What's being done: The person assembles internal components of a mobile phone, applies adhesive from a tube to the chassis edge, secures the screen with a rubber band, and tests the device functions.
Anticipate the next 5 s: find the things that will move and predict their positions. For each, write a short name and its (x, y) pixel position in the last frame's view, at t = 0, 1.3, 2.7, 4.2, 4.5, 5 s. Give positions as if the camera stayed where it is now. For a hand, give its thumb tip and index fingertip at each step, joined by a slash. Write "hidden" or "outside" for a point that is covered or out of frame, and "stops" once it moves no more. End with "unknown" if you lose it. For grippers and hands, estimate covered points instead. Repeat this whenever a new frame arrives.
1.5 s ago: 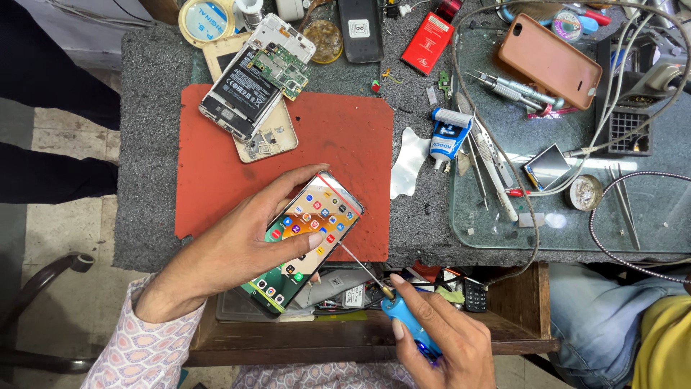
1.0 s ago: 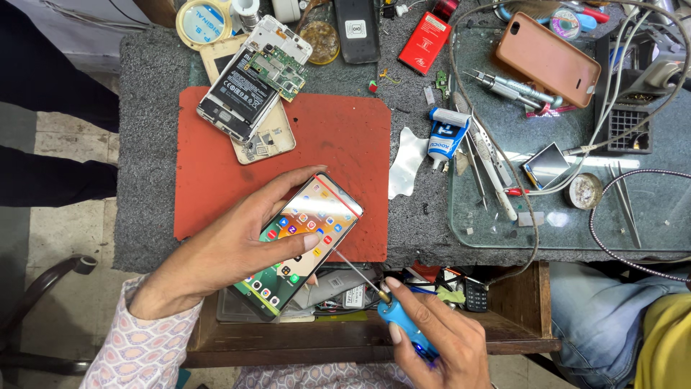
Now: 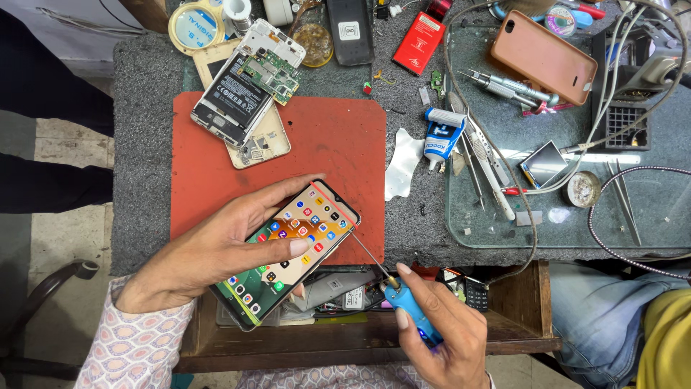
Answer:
smartphone with rubber bands: (286, 253) (285, 256) (334, 255) (39, 237) (30, 240) hidden
blue rotary glue remover tool: (410, 310) (418, 307) (404, 310) (438, 277) stops
left hand: (298, 249)/(315, 186) (300, 254)/(315, 185) (345, 262)/(335, 211) outside outside/(38, 184) (102, 185)/(131, 165)
right hand: (403, 312)/(405, 264) (409, 304)/(414, 258) (400, 314)/(406, 263) (450, 261)/(442, 226) (449, 264)/(437, 232) (439, 263)/(429, 233)

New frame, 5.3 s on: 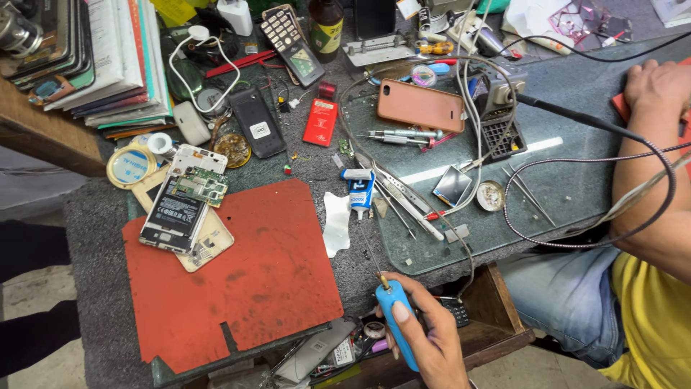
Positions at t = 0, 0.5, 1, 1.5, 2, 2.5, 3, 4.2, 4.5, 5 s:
blue rotary glue remover tool: (399, 321) (366, 362) (356, 383) (450, 192) (403, 151) (417, 163) stops
open white phone chassis with black battery: (182, 201) (182, 201) (182, 201) (182, 201) (182, 201) (186, 193) (183, 218) (271, 283) (283, 285) (291, 293)
green phone motherboard: (202, 187) (202, 187) (202, 187) (202, 187) (202, 187) (198, 182) (195, 207) (282, 276) (295, 275) (309, 242)
left hand: (118, 332)/(142, 299) (296, 317)/(301, 312) (110, 361)/(108, 373) (289, 367)/(292, 358) (232, 310)/(226, 299) (203, 216)/(145, 180) (210, 240)/(104, 201) (297, 315)/(209, 280) (307, 314)/(228, 278) (291, 315)/(266, 278)
right hand: (396, 307)/(384, 277) (350, 372)/(344, 322) outside/(335, 346) (430, 193)/(449, 156) (390, 168)/(393, 133) (337, 248)/(331, 227) (322, 266)/(316, 245) (300, 289)/(304, 255) (314, 280)/(310, 259) (325, 232)/(319, 229)

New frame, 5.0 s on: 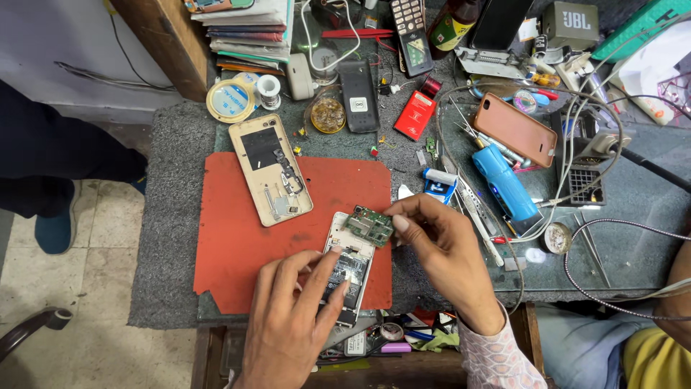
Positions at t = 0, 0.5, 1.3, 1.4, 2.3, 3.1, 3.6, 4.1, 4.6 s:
green phone motherboard: (369, 226) (359, 235) (356, 239) stops
right hand: (397, 222)/(388, 216) (385, 224)/(376, 222) (382, 229)/(374, 226) (382, 232)/(375, 226) (376, 235)/(373, 226) (372, 239)/(370, 225) (374, 241)/(376, 224) (381, 248)/(382, 227) (368, 254)/(378, 227)

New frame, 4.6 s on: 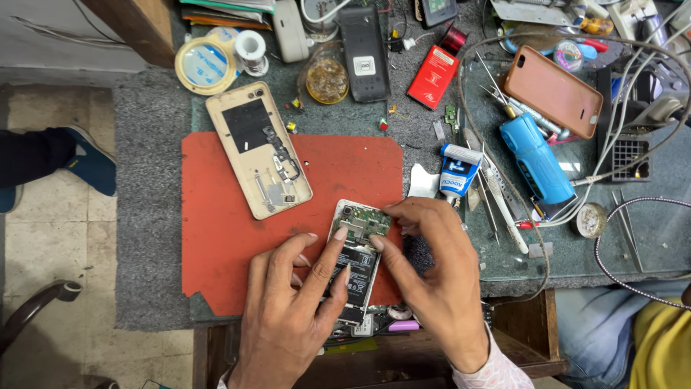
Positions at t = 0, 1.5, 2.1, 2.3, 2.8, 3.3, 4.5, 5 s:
green phone motherboard: (363, 224) (289, 289) (355, 269) (353, 262) (352, 254) (354, 257) (362, 265) (351, 264)
left hand: (345, 278)/(343, 234) (292, 294)/(283, 291) (344, 269)/(334, 221) (345, 262)/(335, 219) (347, 260)/(332, 237) (355, 268)/(345, 236) (365, 278)/(354, 250) (354, 276)/(343, 246)
right hand: (380, 242)/(392, 211) (324, 186)/(327, 177) (399, 249)/(390, 236) (396, 262)/(395, 244) (386, 264)/(386, 246) (385, 263)/(387, 247) (387, 274)/(412, 252) (387, 269)/(415, 241)

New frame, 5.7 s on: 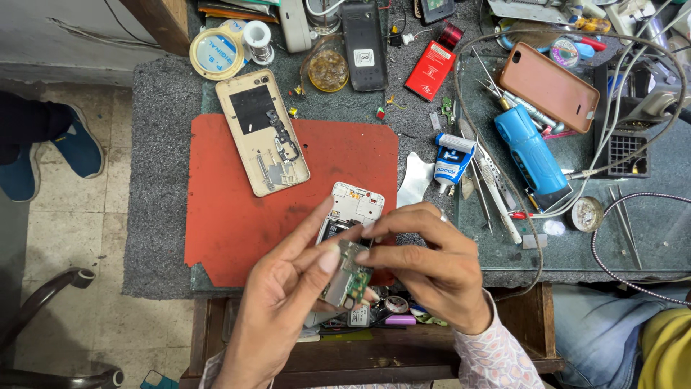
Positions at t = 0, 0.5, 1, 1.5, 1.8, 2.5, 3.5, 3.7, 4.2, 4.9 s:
green phone motherboard: (348, 276) (375, 197) (362, 205) (352, 203) (351, 203) (352, 202) (355, 204) (357, 204) (356, 204) (348, 208)
left hand: (331, 258)/(327, 197) (335, 257)/(333, 222) (339, 253)/(323, 210) (330, 244)/(310, 205) (331, 247)/(314, 207) stops
right hand: (383, 258)/(369, 251) (399, 210)/(398, 187) (389, 210)/(381, 189) (379, 206)/(373, 186) (379, 206)/(373, 183) (378, 203)/(372, 184) (374, 206)/(371, 183) (374, 207)/(370, 185) (373, 206)/(369, 189) (366, 216)/(362, 199)

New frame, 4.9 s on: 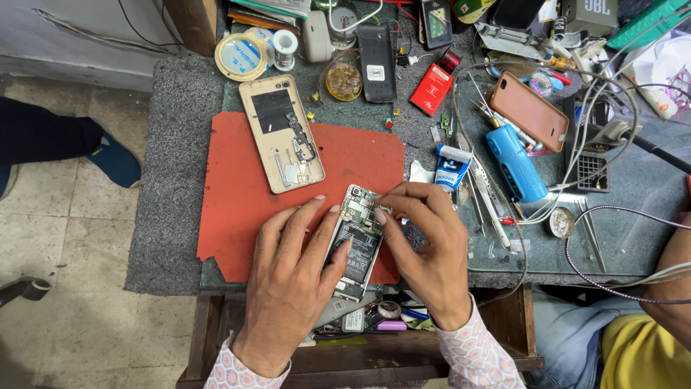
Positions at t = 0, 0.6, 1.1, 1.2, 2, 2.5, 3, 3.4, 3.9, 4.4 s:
left hand: (347, 249)/(333, 210) (348, 248)/(332, 206) (349, 249)/(349, 203) (348, 251)/(348, 204) (338, 261)/(357, 211) (348, 253)/(364, 215) (358, 257)/(365, 215) stops
right hand: (381, 216)/(379, 200) (366, 231)/(353, 200) (368, 232)/(359, 203) (375, 228)/(368, 201) (384, 222)/(384, 189) (411, 221)/(405, 200) (390, 233)/(388, 203) (397, 230)/(393, 204) (394, 239)/(387, 211) (386, 239)/(380, 208)

